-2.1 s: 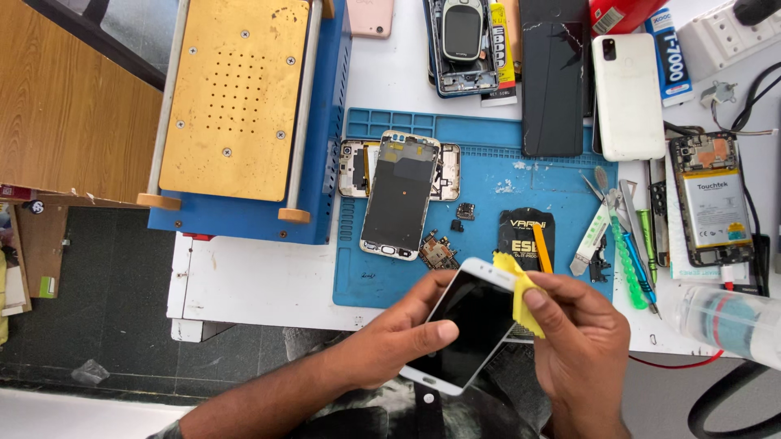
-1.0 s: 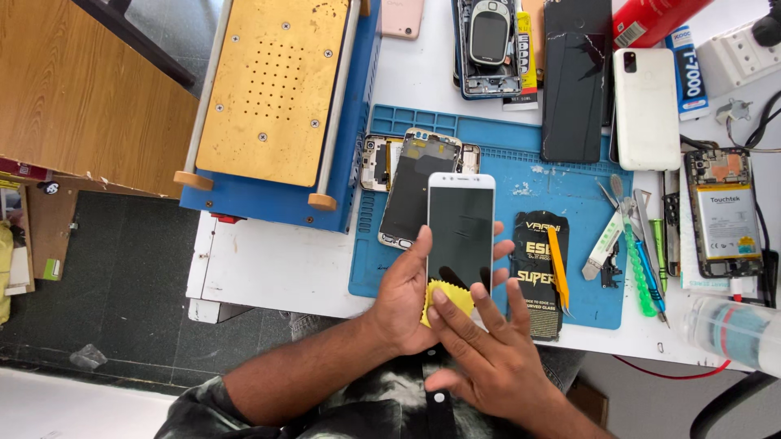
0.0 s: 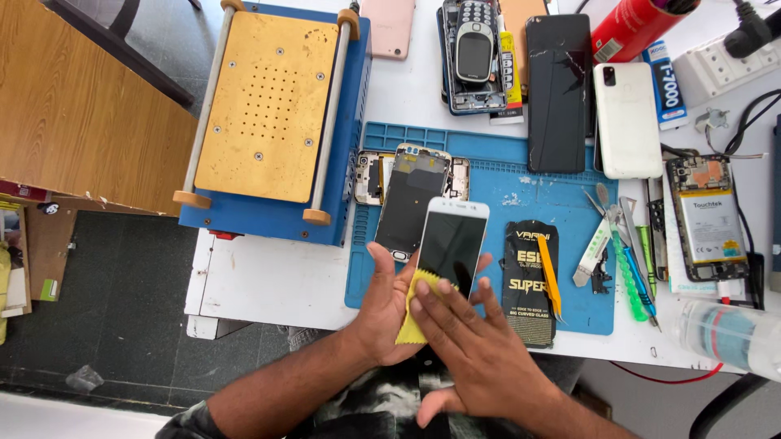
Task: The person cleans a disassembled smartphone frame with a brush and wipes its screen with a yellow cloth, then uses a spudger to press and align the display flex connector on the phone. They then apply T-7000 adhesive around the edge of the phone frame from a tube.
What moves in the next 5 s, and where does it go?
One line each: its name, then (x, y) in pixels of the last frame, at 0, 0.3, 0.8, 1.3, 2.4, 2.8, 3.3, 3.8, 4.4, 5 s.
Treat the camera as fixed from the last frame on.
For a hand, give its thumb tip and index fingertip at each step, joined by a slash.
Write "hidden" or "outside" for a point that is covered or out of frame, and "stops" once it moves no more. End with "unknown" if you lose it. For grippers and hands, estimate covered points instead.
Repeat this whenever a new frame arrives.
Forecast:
white phone display assembly: (448, 266) (453, 277) (421, 250) (451, 262) (437, 264) (402, 279) (387, 281) (390, 286) (393, 282) (422, 245)
yellow cleaning cloth: (419, 306) (437, 259) (445, 284) (419, 315) (413, 293) (589, 234) stops
left hand: (365, 247)/(458, 239) (382, 259)/(465, 247) (374, 229)/(447, 221) (393, 236)/(469, 227) (375, 245)/(456, 237) (344, 251)/(426, 237) (326, 253)/(410, 238) (323, 257)/(415, 241) (314, 257)/(421, 240) (356, 205)/(452, 201)
right hand: (414, 416)/(418, 298) (422, 378)/(441, 252) (439, 385)/(448, 276) (413, 409)/(413, 300) (399, 374)/(412, 288) (582, 257)/(591, 230) outside outside outside (550, 304)/(540, 282)

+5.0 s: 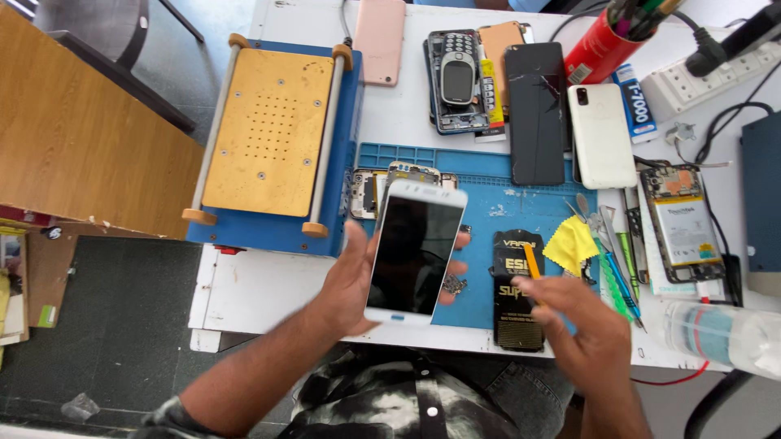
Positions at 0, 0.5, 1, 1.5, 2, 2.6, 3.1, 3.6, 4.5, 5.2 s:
white phone display assembly: (414, 254) (438, 196) (460, 224) (506, 234) (477, 257) (486, 271) (497, 291) (500, 304) (498, 315) (500, 314)
left hand: (352, 218)/(440, 213) (399, 218)/(460, 169) (425, 191)/(489, 192) (474, 237)/(466, 169) (471, 229)/(469, 168) (477, 239)/(482, 200) (474, 254)/(484, 233) (458, 263)/(481, 244) (466, 272)/(485, 252) (468, 269)/(485, 250)
right hand: (536, 307)/(526, 287) (564, 275)/(564, 262) (485, 307)/(502, 272) (513, 286)/(519, 255) (501, 302)/(503, 273) (514, 315)/(515, 283) (522, 308)/(518, 277) (521, 298)/(510, 280) (509, 299)/(496, 277) (509, 297)/(493, 276)

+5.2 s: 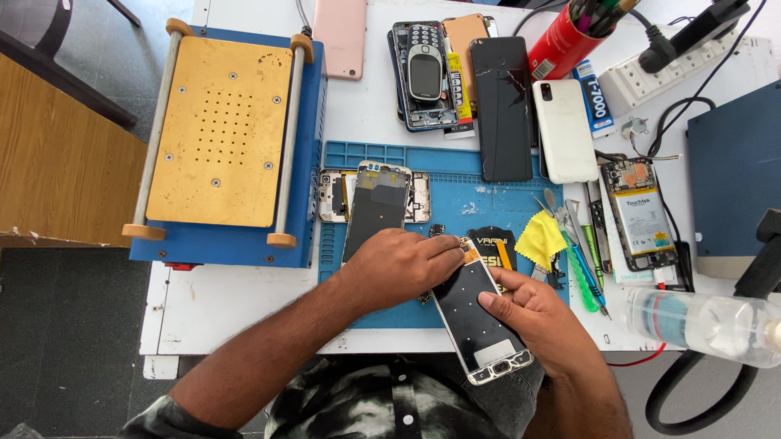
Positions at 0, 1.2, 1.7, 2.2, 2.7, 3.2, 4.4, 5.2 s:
white phone display assembly: (476, 312) (469, 301) (469, 296) (469, 299) (468, 319) (465, 317) stops
left hand: (443, 269)/(460, 249) (443, 256)/(453, 243) (447, 252)/(448, 240) (444, 256)/(448, 241) (446, 275)/(459, 255) stops
right hand: (485, 295)/(467, 274) (480, 285)/(462, 263) (478, 280)/(459, 258) (479, 280)/(461, 259) (471, 276)/(459, 269) (471, 273)/(458, 265) (475, 269)/(458, 263) (476, 264)/(454, 264)

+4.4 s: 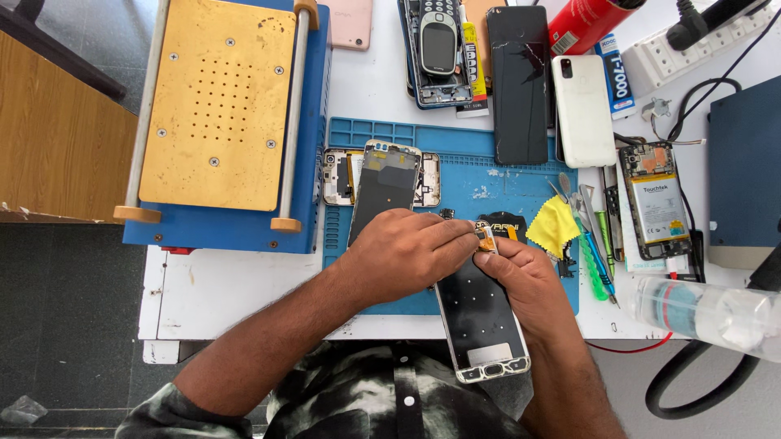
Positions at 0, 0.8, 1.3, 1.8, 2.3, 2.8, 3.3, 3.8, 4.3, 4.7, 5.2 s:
white phone display assembly: (477, 305) (472, 302) (473, 303) (471, 303) (470, 311) (470, 308) (470, 311) (468, 307) (461, 309) (464, 311) (455, 306)

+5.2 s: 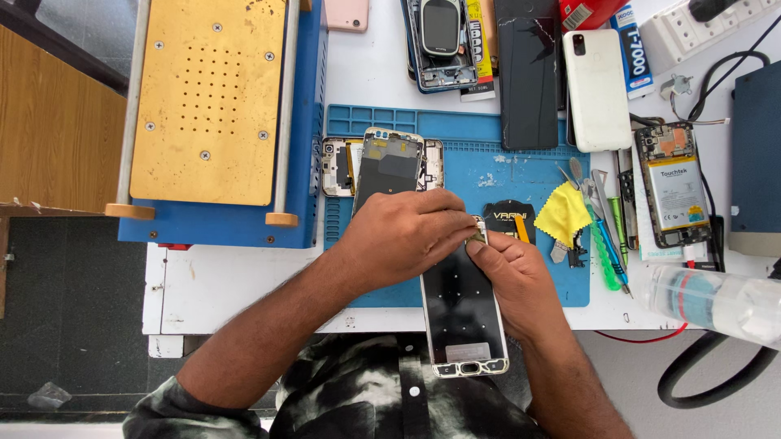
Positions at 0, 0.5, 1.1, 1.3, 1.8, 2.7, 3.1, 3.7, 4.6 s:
white phone display assembly: (460, 299) (459, 300) (457, 291) (457, 291) (460, 297) (461, 306) (471, 296) (464, 282) (456, 290)
left hand: (467, 241)/(471, 225) (468, 233)/(465, 221) (466, 229)/(465, 220) (464, 226)/(463, 217) (466, 227)/(463, 221) (463, 229)/(461, 234) (463, 232)/(472, 224) (471, 217)/(485, 224) (474, 227)/(486, 238)
right hand: (477, 243)/(456, 239) (475, 242)/(453, 239) (476, 244)/(457, 231) (482, 249)/(462, 228) (476, 240)/(462, 236) (482, 253)/(468, 248) (498, 249)/(484, 241) (527, 247)/(492, 236) (517, 259)/(503, 246)

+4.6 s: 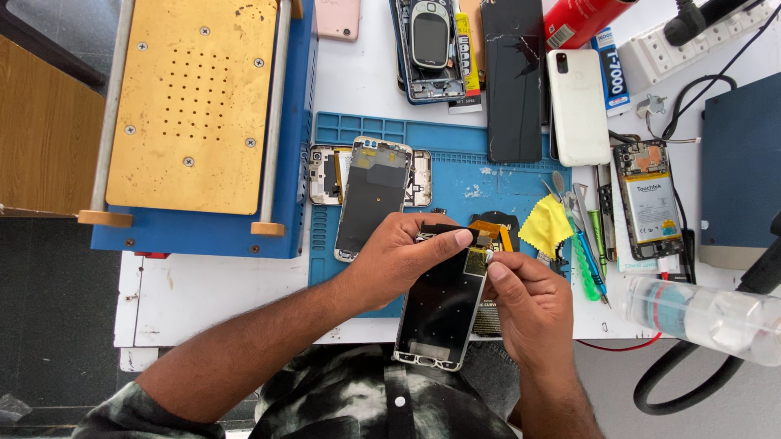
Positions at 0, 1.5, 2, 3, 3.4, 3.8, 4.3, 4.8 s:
white phone display assembly: (443, 301) (437, 307) (421, 277) (425, 283) (428, 288) (434, 292) (438, 300) (438, 301)
metal tweezers: (587, 222) (587, 222) (587, 222) (626, 246) (589, 256) (602, 271) (574, 267) (577, 266)
small SIM card tray: (491, 256) (546, 255) (573, 226) (582, 194) stops
left hand: (461, 239)/(472, 249) (454, 233)/(462, 235) (426, 197)/(431, 195) (433, 206)/(438, 205) (437, 211)/(444, 211) (450, 226)/(456, 224) (458, 242)/(465, 233) (459, 240)/(465, 233)
right hand: (502, 270)/(489, 257) (585, 250)/(581, 241) (590, 227)/(592, 219) (632, 244)/(643, 241) (561, 253)/(564, 247) (583, 269)/(582, 258) (549, 257)/(557, 247) (548, 257)/(555, 247)

